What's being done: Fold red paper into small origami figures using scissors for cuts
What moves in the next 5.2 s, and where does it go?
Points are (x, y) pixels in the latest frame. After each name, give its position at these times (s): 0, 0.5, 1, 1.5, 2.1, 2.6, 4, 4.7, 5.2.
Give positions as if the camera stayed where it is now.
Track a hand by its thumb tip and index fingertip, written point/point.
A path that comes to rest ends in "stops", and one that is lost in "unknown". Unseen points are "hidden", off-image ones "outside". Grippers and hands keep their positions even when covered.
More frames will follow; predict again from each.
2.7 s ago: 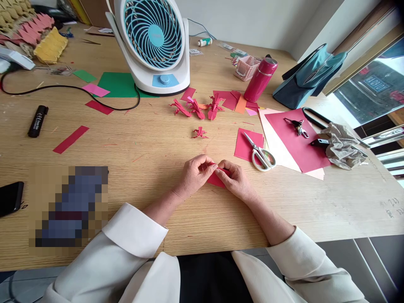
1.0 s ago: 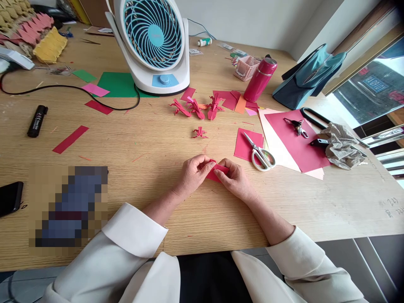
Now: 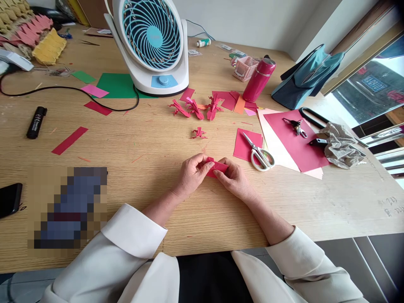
left hand: (213, 162)/(211, 166) (211, 161)/(209, 164) (218, 168)/(216, 162) (209, 161)/(210, 160) (205, 161)/(208, 162) (205, 166)/(208, 168) (211, 180)/(213, 173) stops
right hand: (214, 171)/(218, 173) (217, 167)/(219, 167) (219, 165)/(223, 165) (219, 168)/(218, 161) (216, 172)/(212, 169) (215, 175)/(211, 175) (214, 177)/(213, 174) (219, 176)/(210, 171) (220, 173)/(209, 168)

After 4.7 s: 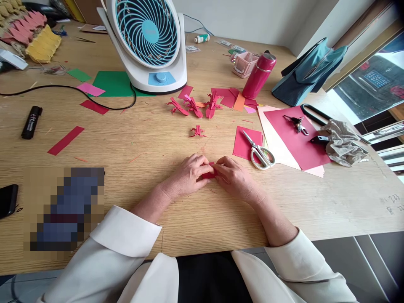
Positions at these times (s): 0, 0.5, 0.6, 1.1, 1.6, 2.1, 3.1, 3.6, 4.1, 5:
left hand: (210, 178)/(214, 174) (209, 179)/(214, 175) (210, 179)/(214, 175) (210, 178)/(214, 176) (210, 175)/(212, 176) (210, 177)/(210, 176) (208, 173)/(208, 174) (208, 170)/(210, 173) (206, 169)/(209, 171) (200, 179)/(211, 173)
right hand: (218, 175)/(209, 170) (220, 172)/(208, 167) (219, 172)/(207, 167) (220, 171)/(208, 166) (217, 175)/(213, 176) (216, 175)/(213, 176) (217, 174)/(217, 177) (219, 173)/(219, 176) (218, 172)/(213, 173) (222, 179)/(212, 176)

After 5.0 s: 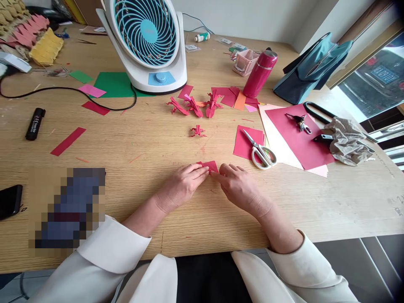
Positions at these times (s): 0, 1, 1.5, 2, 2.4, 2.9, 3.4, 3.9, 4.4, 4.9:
left hand: (200, 179)/(211, 173) (203, 184)/(212, 174) (202, 185)/(211, 174) (203, 183)/(210, 178) (204, 176)/(205, 177) (209, 170)/(209, 165) (211, 172)/(208, 164) (212, 172)/(211, 162) (212, 170)/(203, 172) (214, 174)/(202, 176)
right hand: (222, 179)/(212, 176) (226, 183)/(220, 184) (226, 173)/(221, 177) (213, 177)/(214, 167) (212, 177)/(214, 168) (212, 175)/(214, 168) (213, 175)/(215, 169) (214, 176)/(219, 179) stops

